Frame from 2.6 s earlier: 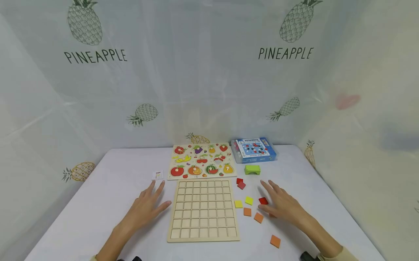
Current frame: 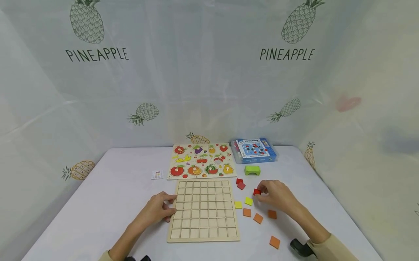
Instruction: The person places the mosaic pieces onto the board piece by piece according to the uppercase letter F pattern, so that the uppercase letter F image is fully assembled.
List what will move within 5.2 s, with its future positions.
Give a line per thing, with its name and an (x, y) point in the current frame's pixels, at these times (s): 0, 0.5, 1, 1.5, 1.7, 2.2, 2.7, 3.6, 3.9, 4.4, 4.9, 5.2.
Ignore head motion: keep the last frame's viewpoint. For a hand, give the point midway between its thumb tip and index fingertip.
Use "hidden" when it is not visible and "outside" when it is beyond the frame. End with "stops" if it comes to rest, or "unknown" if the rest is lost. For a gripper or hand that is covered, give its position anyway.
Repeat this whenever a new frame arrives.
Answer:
red square tile: (257, 192) (244, 188) (229, 189) (218, 187) (216, 187) (213, 189) stops
right hand: (259, 197) (245, 193) (230, 193) (218, 192) (215, 191) (211, 192) (211, 190) (241, 188) stops

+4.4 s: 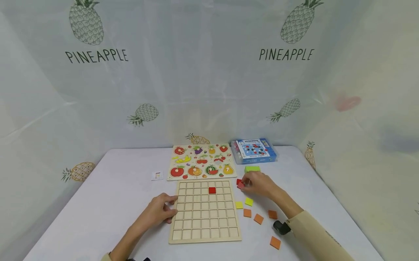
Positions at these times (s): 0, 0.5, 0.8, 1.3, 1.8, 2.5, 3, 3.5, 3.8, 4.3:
red square tile: (241, 186) (241, 186) (241, 185) (237, 186) (229, 186) (214, 187) (208, 189) stops
right hand: (243, 190) (244, 189) (244, 189) (240, 189) (230, 190) (216, 191) (209, 192) (206, 193) stops

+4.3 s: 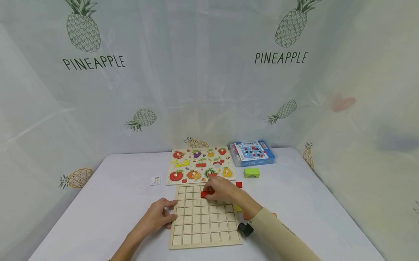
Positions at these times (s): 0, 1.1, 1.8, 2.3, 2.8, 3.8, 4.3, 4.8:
red square tile: (239, 184) (239, 184) (239, 184) (239, 184) (238, 185) (210, 191) (200, 194) (197, 194)
right hand: (205, 197) (238, 189) (241, 188) (242, 188) (241, 188) (211, 193) (201, 197) (197, 198)

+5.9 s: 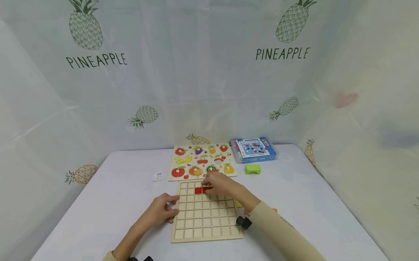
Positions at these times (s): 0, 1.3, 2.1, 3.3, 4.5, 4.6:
orange square tile: (275, 210) (272, 211) (274, 211) (244, 202) (204, 197) (202, 197)
right hand: (204, 191) (274, 216) (276, 216) (244, 206) (202, 200) (201, 201)

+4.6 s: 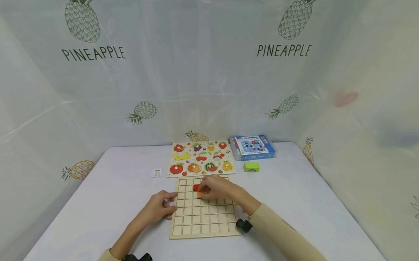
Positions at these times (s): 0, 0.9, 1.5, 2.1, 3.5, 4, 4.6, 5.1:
orange square tile: (258, 214) (258, 214) (258, 214) (258, 214) (260, 210) (256, 206) (241, 202) (226, 201)
right hand: (200, 198) (195, 198) (206, 193) (242, 205) (261, 215) (258, 210) (242, 207) (226, 206)

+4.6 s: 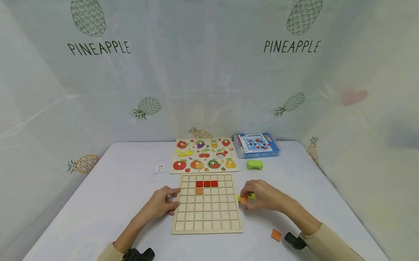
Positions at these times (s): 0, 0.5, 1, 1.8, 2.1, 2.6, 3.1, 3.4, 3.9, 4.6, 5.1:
orange square tile: (244, 200) (229, 199) (214, 198) (200, 198) stops
right hand: (244, 205) (229, 203) (213, 201) (199, 202) (197, 202) (206, 196) (238, 199) (249, 207) (252, 211) unknown

